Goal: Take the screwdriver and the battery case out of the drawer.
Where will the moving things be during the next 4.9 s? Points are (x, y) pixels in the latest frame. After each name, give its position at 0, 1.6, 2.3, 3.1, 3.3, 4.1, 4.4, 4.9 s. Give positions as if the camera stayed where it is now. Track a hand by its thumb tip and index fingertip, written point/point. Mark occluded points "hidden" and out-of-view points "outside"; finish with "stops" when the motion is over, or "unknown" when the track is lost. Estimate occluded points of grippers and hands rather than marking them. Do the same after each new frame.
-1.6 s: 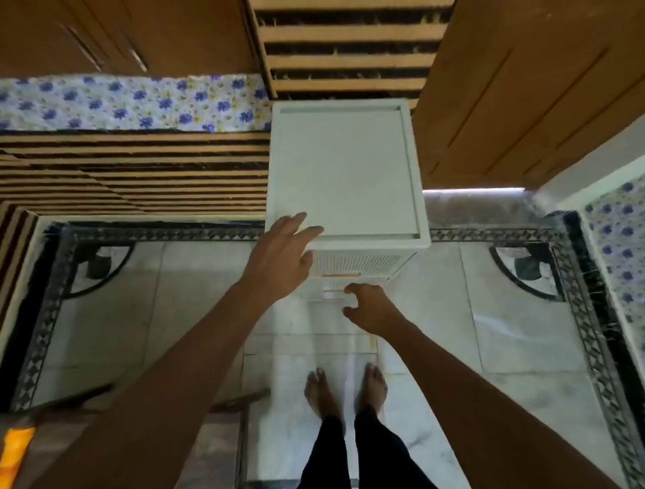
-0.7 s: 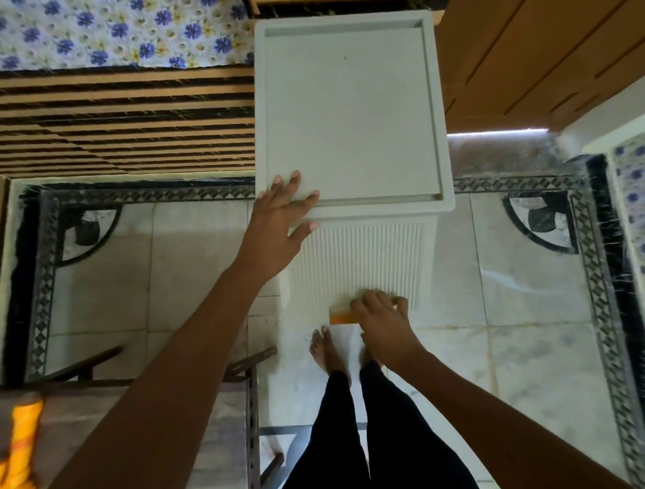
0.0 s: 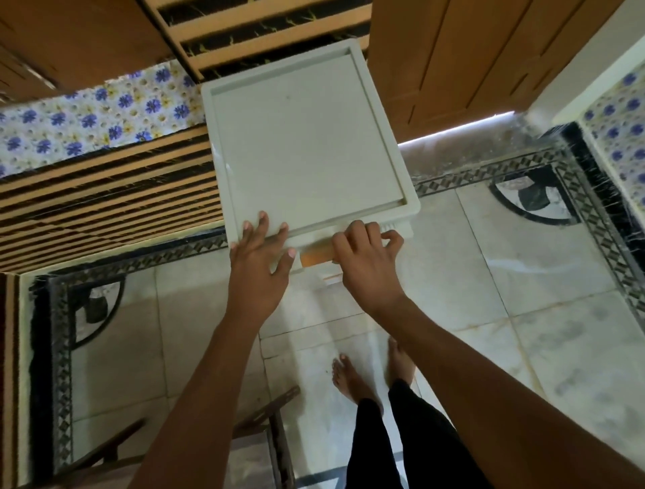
ribbed white drawer flap with orange handle: (324, 249) (325, 251) (325, 251) (325, 251) (323, 251) (345, 288) (337, 259) (336, 255)
yellow screwdriver: hidden hidden (310, 279) (275, 194) (286, 194) stops
cream plastic battery case with batteries: hidden (362, 259) (374, 262) (332, 164) stops
left hand: (290, 250)/(282, 224) (309, 267)/(306, 272) (318, 293)/(318, 292) (282, 199)/(269, 211) (270, 219)/(257, 217) (276, 253)/(250, 220) (275, 258)/(249, 221) (270, 257)/(247, 222)
right hand: (362, 261)/(346, 246) (364, 263)/(364, 270) (401, 284)/(409, 305) (364, 200)/(359, 216) (342, 259)/(342, 252) (361, 350)/(363, 340) (350, 304)/(346, 285) (345, 263)/(382, 259)

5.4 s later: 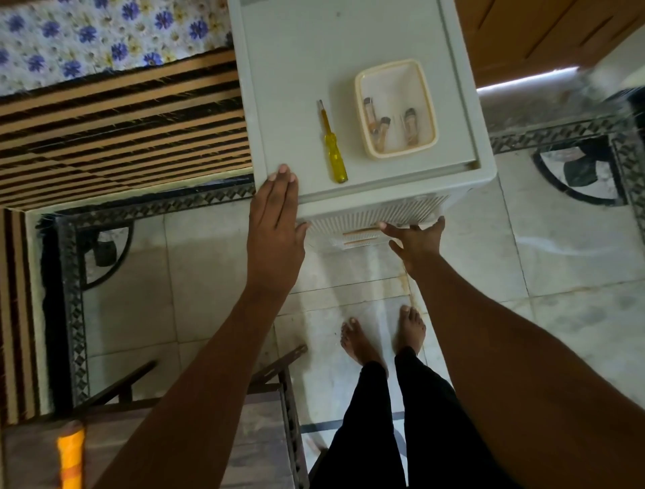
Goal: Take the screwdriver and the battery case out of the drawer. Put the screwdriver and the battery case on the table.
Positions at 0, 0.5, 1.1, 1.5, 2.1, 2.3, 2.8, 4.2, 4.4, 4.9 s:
yellow screwdriver: (332, 143) (332, 143) (332, 143) (337, 142) (321, 284) (379, 448) outside outside outside outside
cream plastic battery case with batteries: (396, 108) (396, 108) (396, 108) (397, 118) (464, 231) (544, 366) outside outside outside outside
left hand: (303, 219)/(282, 177) (303, 220)/(283, 175) (330, 152)/(307, 153) (340, 156)/(331, 153) (332, 294)/(338, 295) (394, 464)/(401, 459) outside outside outside outside
right hand: (378, 229)/(419, 215) (368, 220)/(396, 217) (438, 134)/(449, 136) (418, 130)/(432, 150) (521, 277)/(524, 306) outside/(635, 467) outside outside outside outside

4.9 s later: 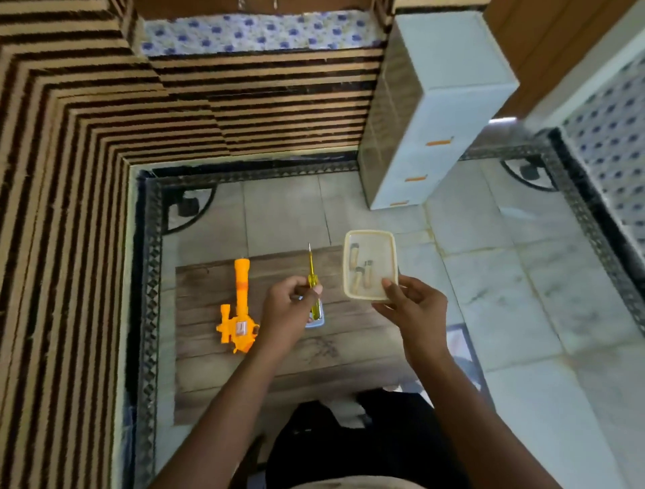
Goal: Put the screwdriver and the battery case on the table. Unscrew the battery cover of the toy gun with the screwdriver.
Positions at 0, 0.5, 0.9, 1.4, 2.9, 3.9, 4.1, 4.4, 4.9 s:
yellow screwdriver: (312, 280) (285, 297) (280, 293) (282, 286) (301, 341) (275, 334) (281, 329) (286, 322) (276, 328)
cream plastic battery case with batteries: (370, 265) (348, 283) (327, 279) (319, 277) (356, 312) stops
orange toy gun: (241, 323) (241, 323) (241, 323) (241, 323) (241, 323) (240, 320) (244, 317) (246, 312) (246, 309)
left hand: (317, 285)/(318, 285) (289, 300)/(289, 303) (283, 294)/(282, 295) (283, 286)/(283, 286) (300, 346)/(299, 337) (248, 334)/(212, 337) (253, 331)/(215, 333) (260, 329)/(228, 326) (256, 325)/(243, 318)
right hand: (387, 282)/(386, 279) (361, 299)/(362, 298) (339, 289)/(338, 288) (331, 284)/(330, 284) (324, 346)/(317, 330) (272, 333)/(270, 332) (279, 327)/(276, 327) (284, 321)/(279, 319) (273, 327)/(270, 328)

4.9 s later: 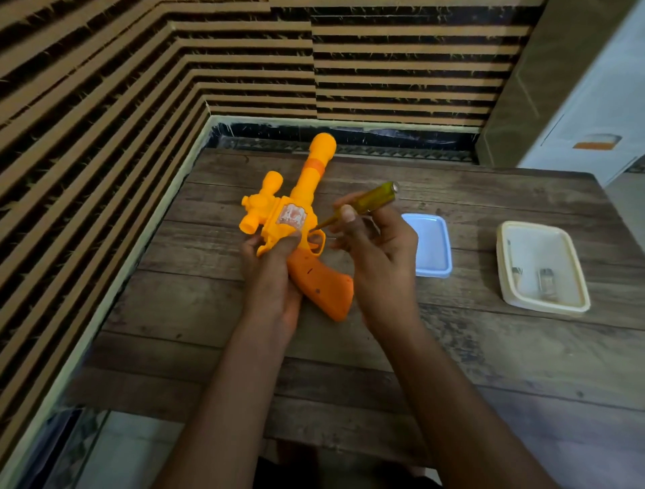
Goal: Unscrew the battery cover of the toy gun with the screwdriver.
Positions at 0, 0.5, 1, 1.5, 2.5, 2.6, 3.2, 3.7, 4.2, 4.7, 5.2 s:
yellow screwdriver: (358, 206) (354, 230) (355, 230) (344, 235) (327, 256) stops
left hand: (303, 234)/(281, 222) (318, 240)/(316, 228) (319, 244)/(318, 232) (322, 248)/(321, 233) (328, 254)/(324, 237) (327, 250)/(320, 230) (323, 244)/(316, 233) (320, 249)/(318, 234) (319, 243)/(314, 228) (326, 242)/(318, 229) (320, 245)/(317, 231)
right hand: (347, 210)/(340, 206) (346, 228)/(348, 222) (348, 229)/(358, 214) (332, 244)/(338, 215) (316, 252)/(311, 225) (322, 247)/(316, 223) (325, 246)/(326, 229) (325, 246)/(322, 224) (324, 244)/(320, 222) (331, 240)/(320, 222) (339, 237)/(326, 217)

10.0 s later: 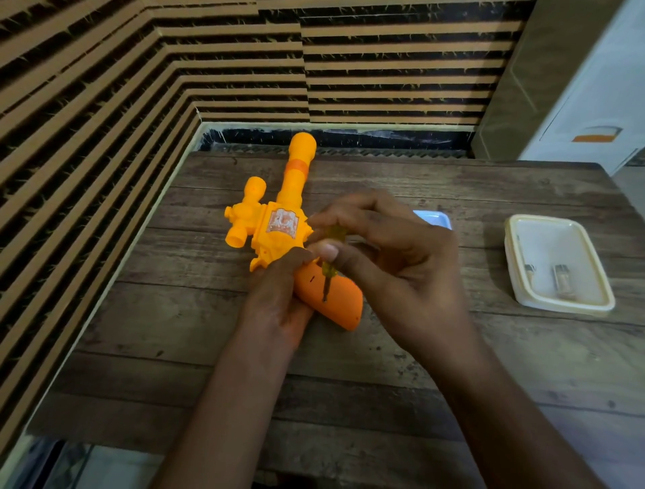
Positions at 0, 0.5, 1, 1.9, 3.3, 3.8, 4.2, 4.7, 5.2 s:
right hand: (328, 244)/(318, 224) (338, 236)/(331, 211) (338, 242)/(325, 208) (332, 242)/(322, 211) (327, 249)/(317, 208) (340, 248)/(323, 207) (340, 250)/(326, 206) (341, 248)/(327, 208) (337, 244)/(330, 203)

